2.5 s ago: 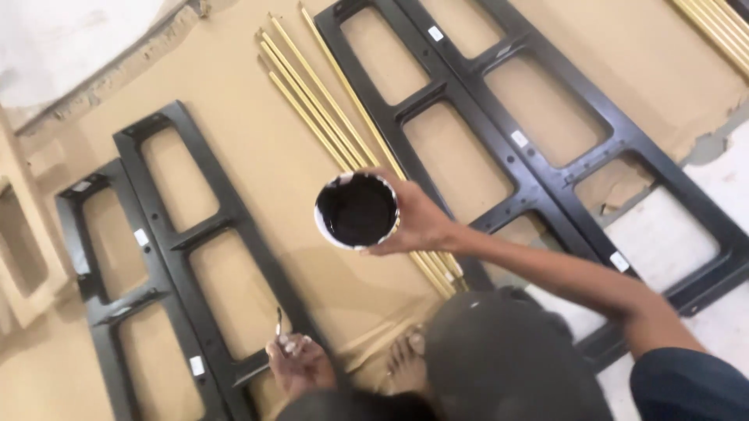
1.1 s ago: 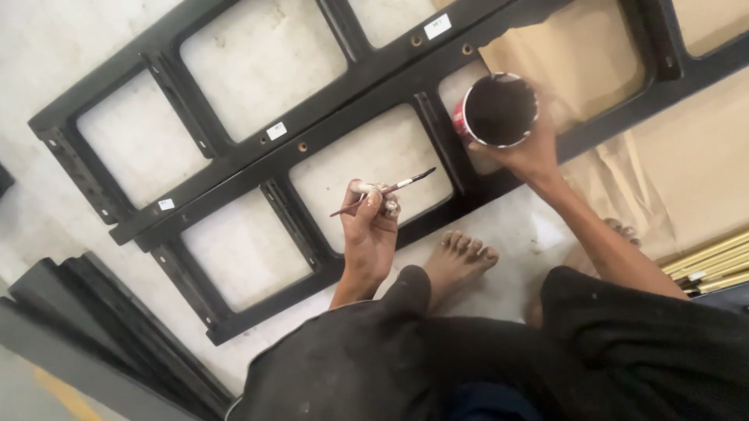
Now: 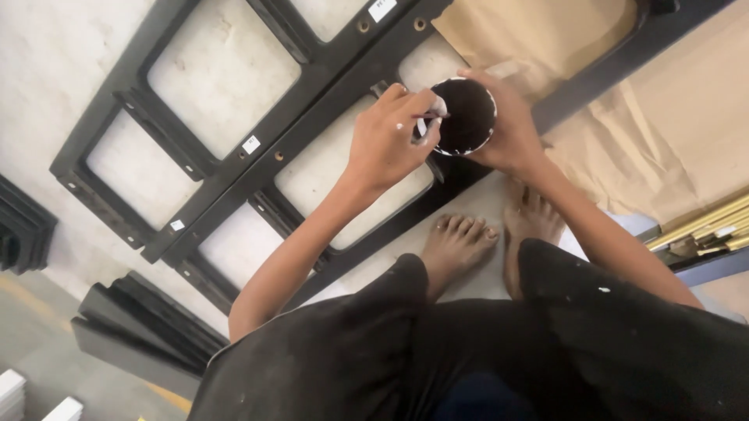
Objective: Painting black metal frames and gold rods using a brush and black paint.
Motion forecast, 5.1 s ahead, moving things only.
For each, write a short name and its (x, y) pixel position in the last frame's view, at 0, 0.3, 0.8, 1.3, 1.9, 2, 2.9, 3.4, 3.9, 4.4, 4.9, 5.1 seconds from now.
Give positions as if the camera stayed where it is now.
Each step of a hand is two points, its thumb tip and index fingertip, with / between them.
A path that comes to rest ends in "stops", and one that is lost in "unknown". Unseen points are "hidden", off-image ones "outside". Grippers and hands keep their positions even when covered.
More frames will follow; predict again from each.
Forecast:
thin red-handled paintbrush: (431, 116) (437, 114) (401, 87) (369, 47) (384, 57) (386, 57) (412, 47) (392, 46) (385, 15) (395, 20) (408, 31) (406, 34)
left hand: (437, 121)/(436, 111) (442, 124)/(442, 110) (413, 108)/(412, 95) (371, 45)/(365, 41) (392, 57)/(386, 51) (394, 55)/(387, 48) (411, 55)/(409, 44) (482, 243)/(495, 225) stops
right hand: (450, 144)/(466, 75) (453, 141)/(470, 73) (455, 141)/(471, 70) (457, 135)/(469, 69) stops

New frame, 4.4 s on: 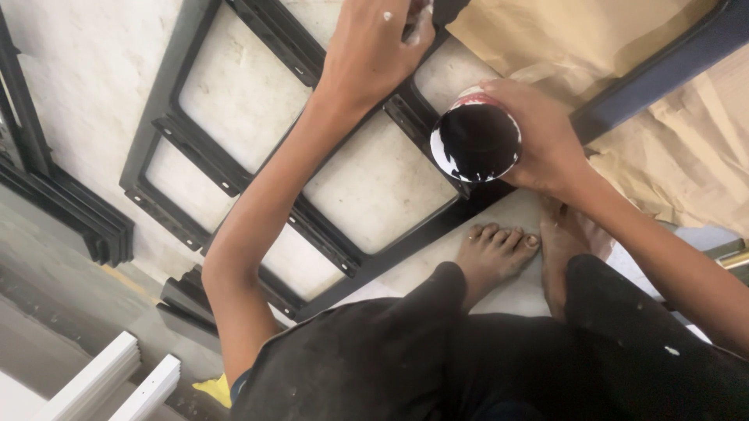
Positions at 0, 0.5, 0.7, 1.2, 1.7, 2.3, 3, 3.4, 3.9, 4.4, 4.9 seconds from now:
thin red-handled paintbrush: (415, 14) (431, 25) (428, 29) (422, 41) (437, 155) (451, 158) (372, 128) (325, 83) (338, 84) (344, 72) (378, 73)
left hand: (516, 262)/(535, 237) (519, 261)/(537, 238) (518, 260)/(539, 239) (519, 257)/(537, 237) (449, 157)/(445, 142) (459, 164)/(454, 154) (438, 189)/(439, 174) (523, 262)/(539, 242) stops

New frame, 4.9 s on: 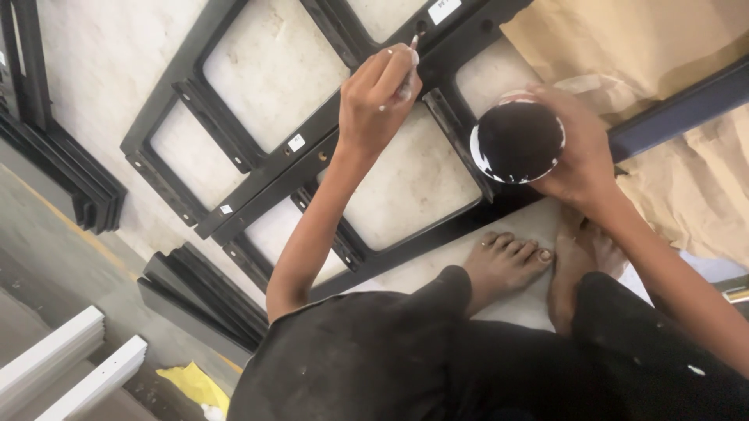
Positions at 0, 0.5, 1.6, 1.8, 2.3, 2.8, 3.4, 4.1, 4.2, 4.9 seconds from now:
red and white paint cup: (517, 138) (516, 137) (512, 133) (513, 133) (515, 131) (522, 128) (418, 178) (390, 225) stops
thin red-handled paintbrush: (411, 64) (401, 54) (407, 25) (394, 5) (389, 80) (384, 154) (340, 327) (328, 288) (333, 274) (342, 250)
left hand: (530, 269)/(548, 250) (529, 267)/(549, 248) (529, 265)/(547, 244) (529, 267)/(548, 244) (533, 266)/(550, 244) (511, 253)/(521, 248) (338, 331)/(328, 334) (332, 286)/(325, 282) (339, 272)/(327, 267) (355, 260)/(345, 253)
right hand: (506, 155)/(533, 91) (508, 158)/(535, 89) (505, 150)/(533, 87) (506, 153)/(534, 87) (507, 151)/(535, 87) (503, 159)/(538, 91) (419, 214)/(411, 151) (394, 243)/(373, 201) stops

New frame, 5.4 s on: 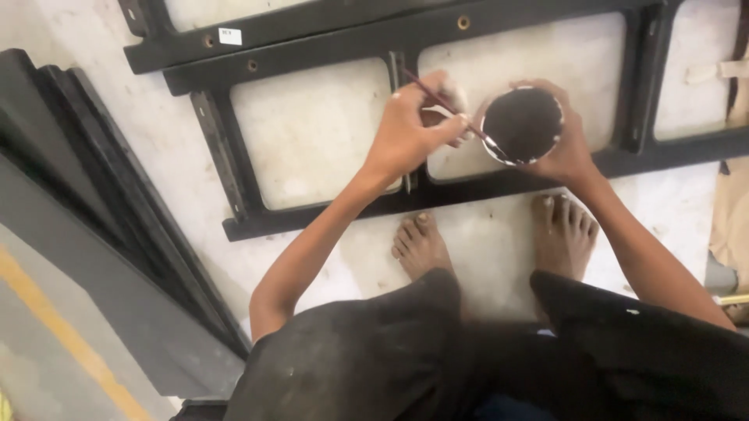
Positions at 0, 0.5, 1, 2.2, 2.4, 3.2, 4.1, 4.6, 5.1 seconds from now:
red and white paint cup: (521, 125) (521, 128) (521, 132) (519, 137) (518, 137) (515, 140) (515, 132) stops
thin red-handled paintbrush: (451, 110) (351, 18) (366, 22) outside outside outside (508, 110) (491, 121) (422, 53)
left hand: (463, 120)/(457, 108) (363, 16)/(361, 9) (379, 17)/(378, 5) outside outside outside (509, 123)/(515, 106) (489, 120)/(499, 101) (439, 66)/(432, 51)
right hand: (501, 157)/(529, 84) (508, 163)/(526, 88) (511, 168)/(526, 93) (512, 174)/(522, 100) (512, 173)/(520, 100) (509, 176)/(517, 104) (506, 164)/(518, 94) (505, 159)/(518, 89) (508, 165)/(518, 95)

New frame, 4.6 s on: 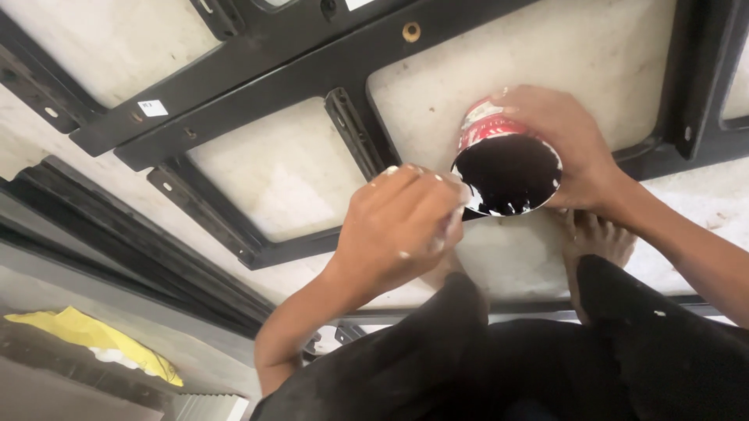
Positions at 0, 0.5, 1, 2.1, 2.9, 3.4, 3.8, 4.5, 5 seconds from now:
thin red-handled paintbrush: (451, 220) (344, 144) (362, 114) (398, 111) (377, 21) (422, 57) (363, 75) (447, 193) (328, 96)
left hand: (452, 206)/(455, 198) (372, 152)/(356, 140) (378, 108)/(362, 94) (401, 99)/(403, 91) (407, 38)/(401, 8) (414, 51)/(415, 30) (400, 91)/(392, 66) (464, 189)/(465, 173) (355, 103)/(339, 91)

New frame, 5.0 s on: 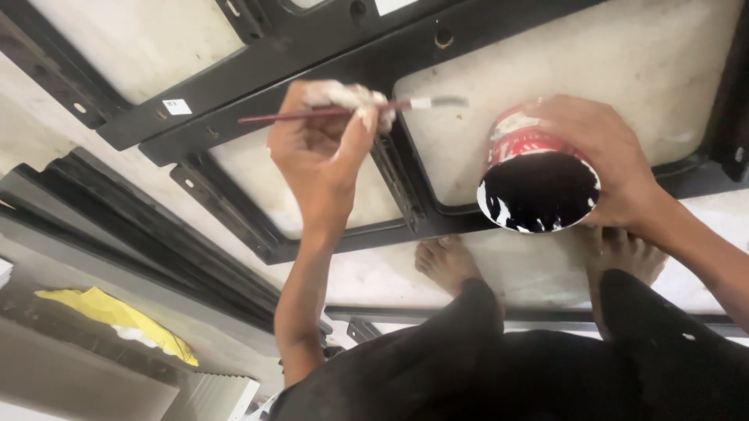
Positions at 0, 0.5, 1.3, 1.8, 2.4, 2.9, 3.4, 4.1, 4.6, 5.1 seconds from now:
red and white paint cup: (536, 174) (539, 179) (537, 181) (534, 180) (545, 175) (548, 168) (439, 229) (301, 233) (296, 216) (292, 222)
thin red-handled paintbrush: (353, 110) (360, 84) (447, 116) (458, 118) (298, 206) (326, 279) (320, 361) (184, 344) (228, 256) (236, 253)
left hand: (381, 117)/(365, 105) (384, 78)/(365, 70) (433, 91)/(460, 56) (437, 91)/(472, 60) (307, 202)/(284, 197) (319, 281)/(306, 277) (313, 369)/(305, 367) (189, 346)/(177, 343) (238, 249)/(220, 249) (251, 254)/(235, 257)
right hand: (532, 212)/(536, 126) (534, 210)/(541, 129) (534, 218)/(536, 129) (532, 217)/(534, 130) (536, 209)/(546, 130) (502, 196)/(567, 125) (418, 259)/(431, 197) (303, 257)/(286, 205) (290, 225)/(279, 187) (294, 231)/(273, 203)

